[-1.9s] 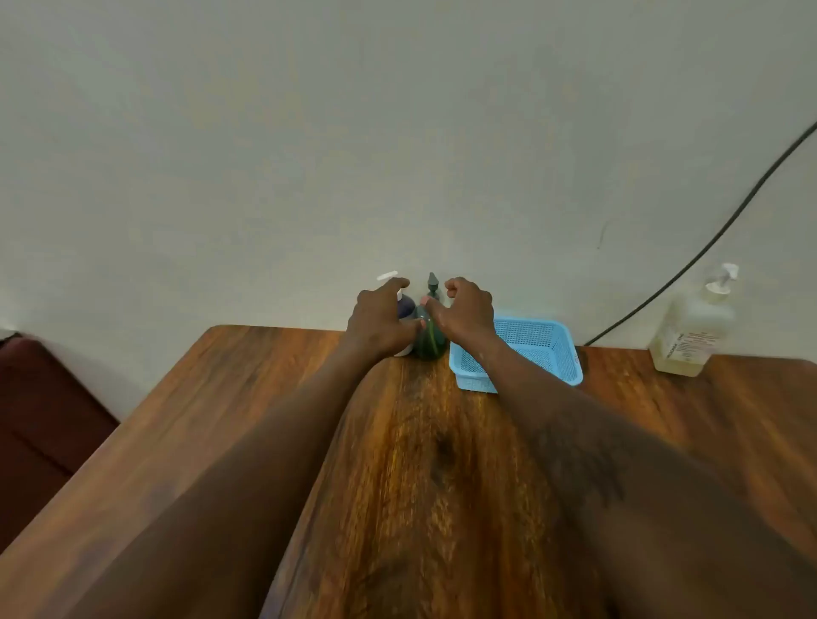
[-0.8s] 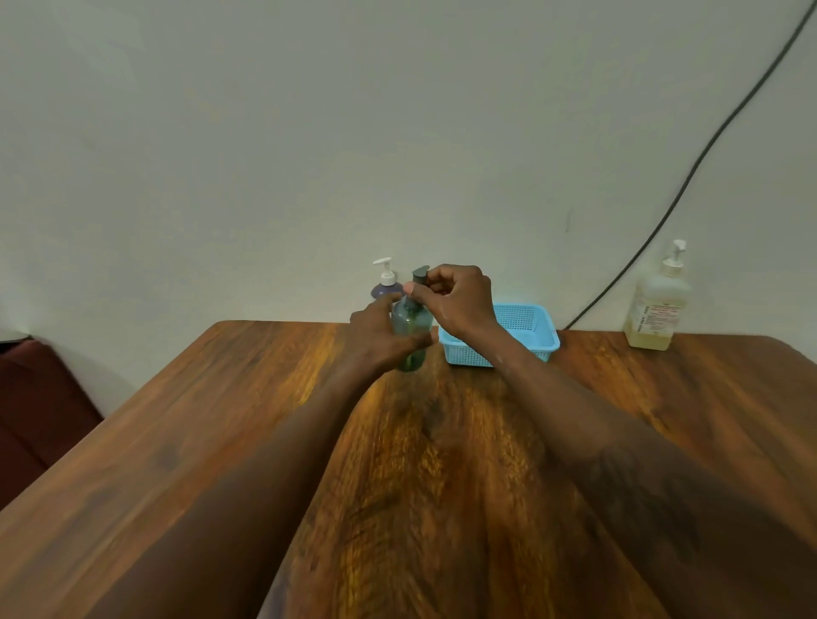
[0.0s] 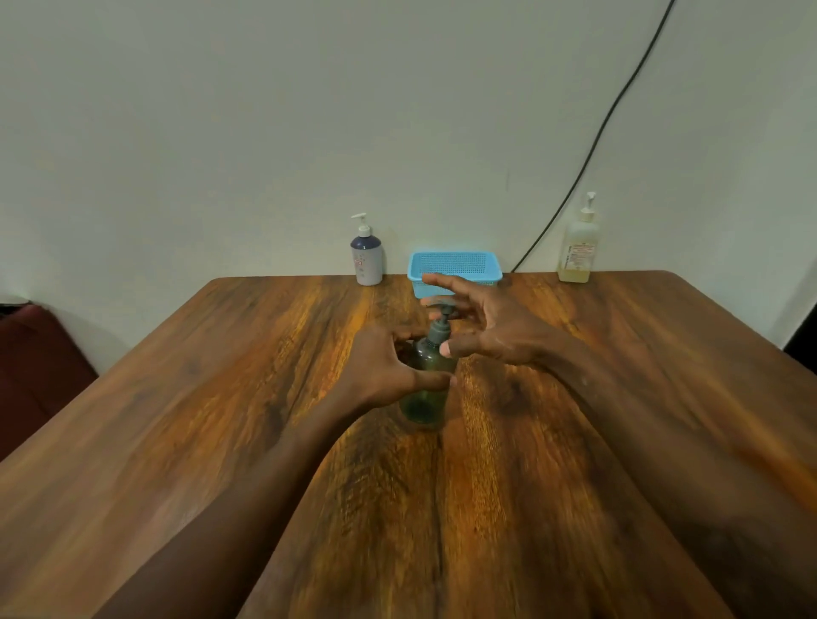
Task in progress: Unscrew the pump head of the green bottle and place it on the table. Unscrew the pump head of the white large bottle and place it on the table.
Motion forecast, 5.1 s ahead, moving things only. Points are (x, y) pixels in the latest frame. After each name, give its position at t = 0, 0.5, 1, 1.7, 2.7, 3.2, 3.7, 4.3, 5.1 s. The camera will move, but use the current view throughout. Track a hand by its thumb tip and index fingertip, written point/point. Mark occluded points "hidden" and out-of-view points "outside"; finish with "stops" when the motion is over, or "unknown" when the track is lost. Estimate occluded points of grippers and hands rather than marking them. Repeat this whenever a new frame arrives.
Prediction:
green translucent bottle: (426, 383) (422, 378) (407, 382) (382, 376) (389, 383) (397, 390) stops
dark green pump head with yellow tube: (442, 324) (444, 320) (453, 333) (483, 303) (458, 405) (464, 403) stops
large white bottle: (578, 251) (578, 251) (578, 251) (578, 251) (578, 251) (578, 251) (578, 251) (578, 251) (537, 282)
white pump head with tube: (588, 208) (588, 208) (588, 208) (588, 208) (588, 208) (588, 208) (588, 208) (588, 208) (541, 222)
left hand: (451, 376)/(438, 337) (447, 379)/(432, 331) (417, 387)/(422, 354) (397, 379)/(376, 340) (412, 372)/(383, 316) (451, 331)/(423, 273) (554, 274)/(535, 237) (567, 265)/(558, 229) (556, 264)/(526, 236)
right hand: (432, 343)/(427, 291) (429, 342)/(424, 302) (447, 350)/(431, 332) (463, 312)/(469, 298) (444, 384)/(467, 400) (458, 347)/(476, 339) (550, 262)/(568, 259) (557, 237)/(595, 235) (530, 271)/(562, 251)

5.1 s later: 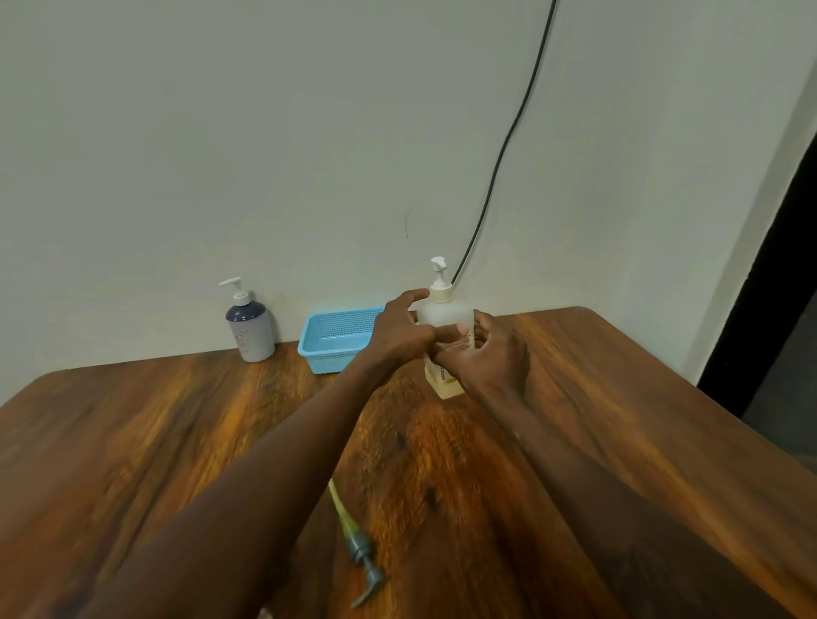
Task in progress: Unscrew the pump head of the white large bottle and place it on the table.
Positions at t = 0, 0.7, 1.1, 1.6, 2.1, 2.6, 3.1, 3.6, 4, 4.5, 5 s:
large white bottle: (447, 347) (389, 454) (383, 483) (394, 468) (396, 467) (395, 461) (400, 463) (394, 466) (402, 465) (416, 467) (413, 474)
white pump head with tube: (440, 281) (387, 364) (364, 400) (383, 385) (383, 391) (383, 378) (393, 382) (502, 288) (490, 431) (501, 495) (488, 509)
left hand: (462, 332)/(428, 296) (401, 446)/(376, 393) (380, 484)/(372, 429) (401, 469)/(384, 410) (402, 463)/(387, 411) (405, 455)/(385, 402) (406, 466)/(393, 413) (404, 465)/(389, 405) (416, 472)/(392, 401) (426, 472)/(401, 406) (422, 484)/(396, 399)
right hand: (432, 344)/(467, 314) (358, 383)/(396, 368) (365, 420)/(363, 379) (379, 406)/(391, 354) (380, 406)/(393, 330) (384, 385)/(414, 306) (377, 389)/(394, 357) (467, 298)/(488, 256) (466, 422)/(485, 402) (480, 483)/(505, 481) (465, 491)/(496, 455)

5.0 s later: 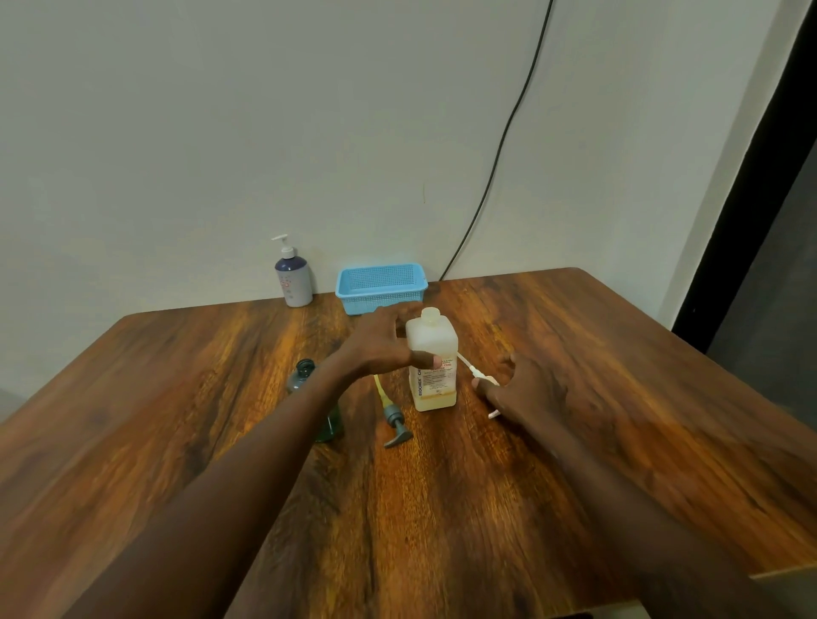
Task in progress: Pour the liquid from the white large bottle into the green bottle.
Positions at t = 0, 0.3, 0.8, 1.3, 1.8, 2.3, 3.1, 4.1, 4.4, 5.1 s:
green translucent bottle: (318, 406) (318, 406) (318, 406) (298, 396) (313, 360) (320, 363) (321, 365) (325, 370) stops
large white bottle: (433, 362) (432, 363) (431, 362) (417, 365) (399, 318) (399, 313) (407, 309) (414, 308) stops
white pump head with tube: (486, 384) (466, 398) stops
left hand: (440, 362)/(419, 313) (399, 350)/(377, 294) (337, 395)/(318, 334) (339, 397)/(317, 358) (361, 359)/(331, 313) (363, 364)/(337, 314) (366, 366)/(338, 316) (371, 370)/(342, 320) stops
right hand: (470, 380)/(494, 361) (438, 367)/(460, 315) (418, 368)/(434, 323) (398, 370)/(419, 323) (375, 343)/(391, 284) (379, 330)/(388, 280) (393, 332)/(386, 280) (399, 331)/(391, 279) stops

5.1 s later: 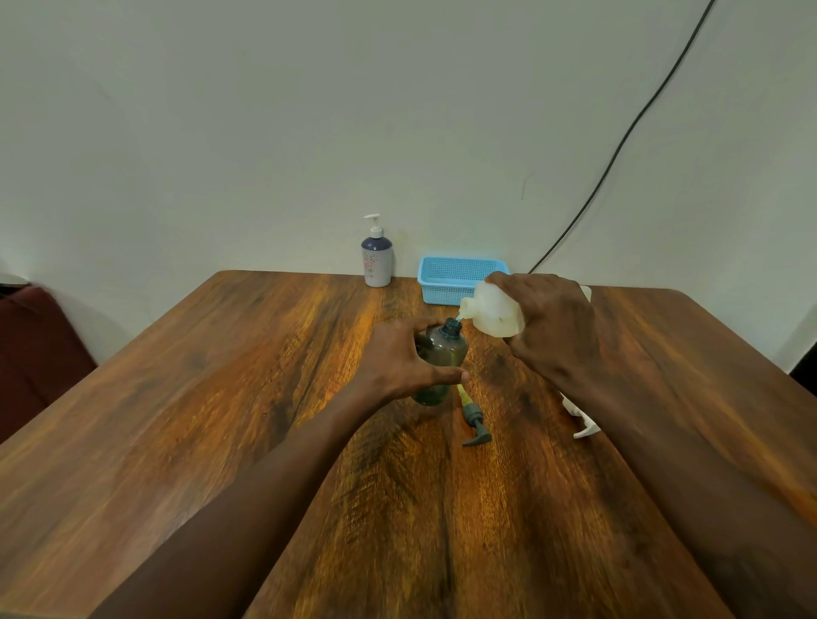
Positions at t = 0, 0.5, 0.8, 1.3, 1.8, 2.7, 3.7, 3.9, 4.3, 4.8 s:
left hand: (465, 369)/(439, 313) (469, 371)/(443, 320) (469, 374)/(442, 321) (468, 375)/(442, 322) (468, 375)/(443, 323) (470, 378)/(446, 326) stops

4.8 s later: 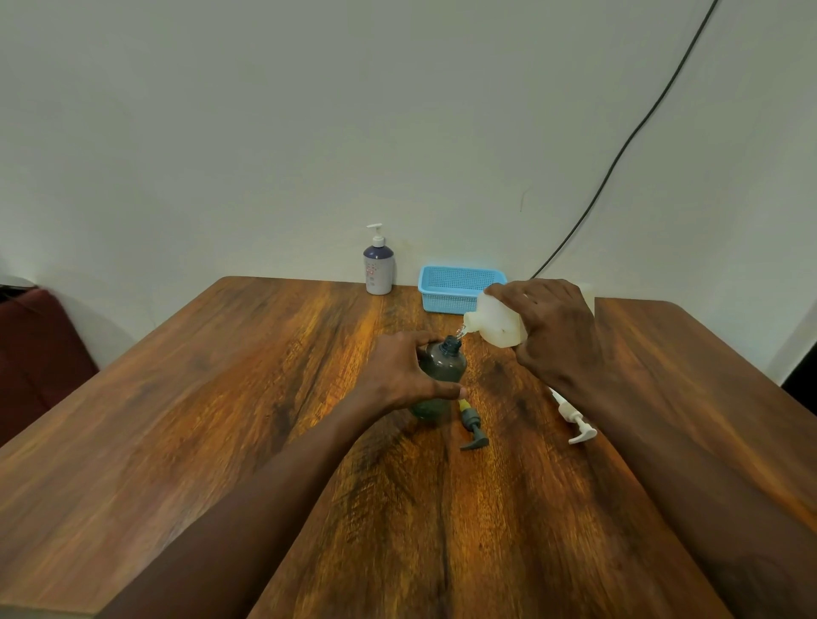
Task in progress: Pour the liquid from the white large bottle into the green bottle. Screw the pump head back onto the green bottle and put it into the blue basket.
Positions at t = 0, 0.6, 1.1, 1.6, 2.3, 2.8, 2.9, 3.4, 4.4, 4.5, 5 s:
green translucent bottle: (438, 376) (438, 378) (440, 378) (441, 379) (442, 372) (434, 377) (427, 378) (394, 385) (396, 389) (397, 389) (416, 365)
dark green pump head with yellow tube: (470, 419) (470, 419) (470, 419) (470, 419) (470, 419) (470, 419) (470, 419) (460, 424) (456, 276) (456, 275) (425, 312)
large white bottle: (523, 316) (523, 317) (523, 317) (523, 322) (513, 368) stops
left hand: (466, 386)/(446, 338) (465, 387)/(446, 337) (466, 386)/(446, 337) (468, 387)/(450, 339) (472, 378)/(443, 332) (459, 384)/(436, 337) (456, 387)/(428, 337) (421, 387)/(392, 340) (420, 393)/(399, 346) (422, 393)/(401, 344) (443, 367)/(423, 322)
right hand: (507, 342)/(498, 287) (511, 344)/(499, 288) (509, 344)/(498, 288) (504, 348)/(496, 292) (494, 372)/(520, 321) (494, 355)/(515, 304) (482, 363)/(487, 322) (464, 425)/(440, 425) (449, 288)/(456, 262) (448, 288)/(454, 262) (424, 331)/(422, 297)

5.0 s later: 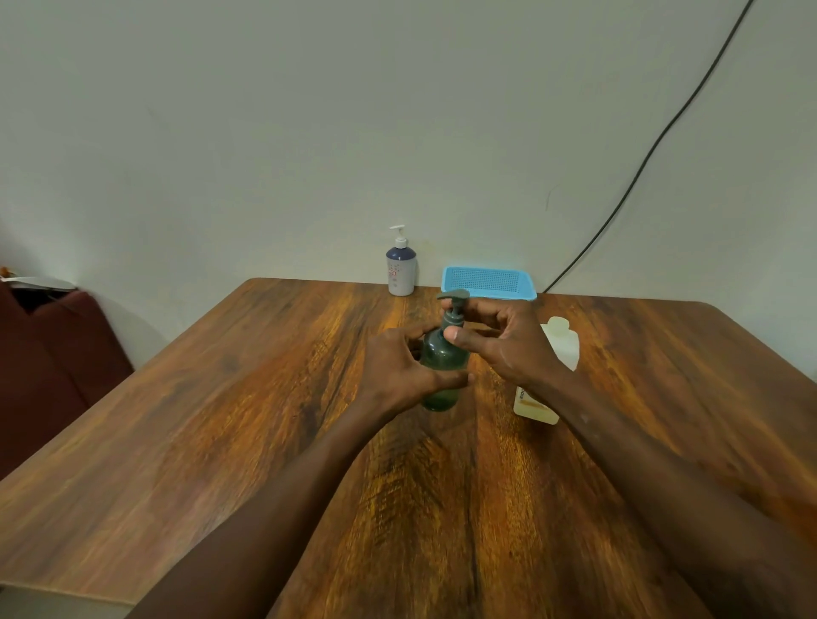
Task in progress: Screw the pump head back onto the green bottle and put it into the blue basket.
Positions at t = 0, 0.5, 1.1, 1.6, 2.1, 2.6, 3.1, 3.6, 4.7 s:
green translucent bottle: (443, 369) (458, 373) (459, 366) (465, 363) (472, 353) (487, 348) (482, 316) (478, 271) (469, 278)
dark green pump head with yellow tube: (453, 315) (472, 313) (477, 307) (482, 299) (481, 294) (492, 282) (489, 257) (487, 217) (473, 249)
left hand: (472, 371)/(450, 325) (485, 373)/(466, 330) (487, 364)/(461, 325) (494, 360)/(467, 317) (504, 353)/(482, 306) (515, 342)/(492, 297) (508, 313)/(482, 276) (503, 266)/(476, 246) (487, 285)/(467, 268)
right hand: (452, 334)/(449, 300) (442, 329)/(478, 318) (442, 311)/(467, 292) (456, 307)/(480, 274) (477, 319)/(480, 286) (484, 303)/(486, 279) (488, 258)/(488, 230) (468, 221)/(494, 229) (470, 252)/(473, 253)

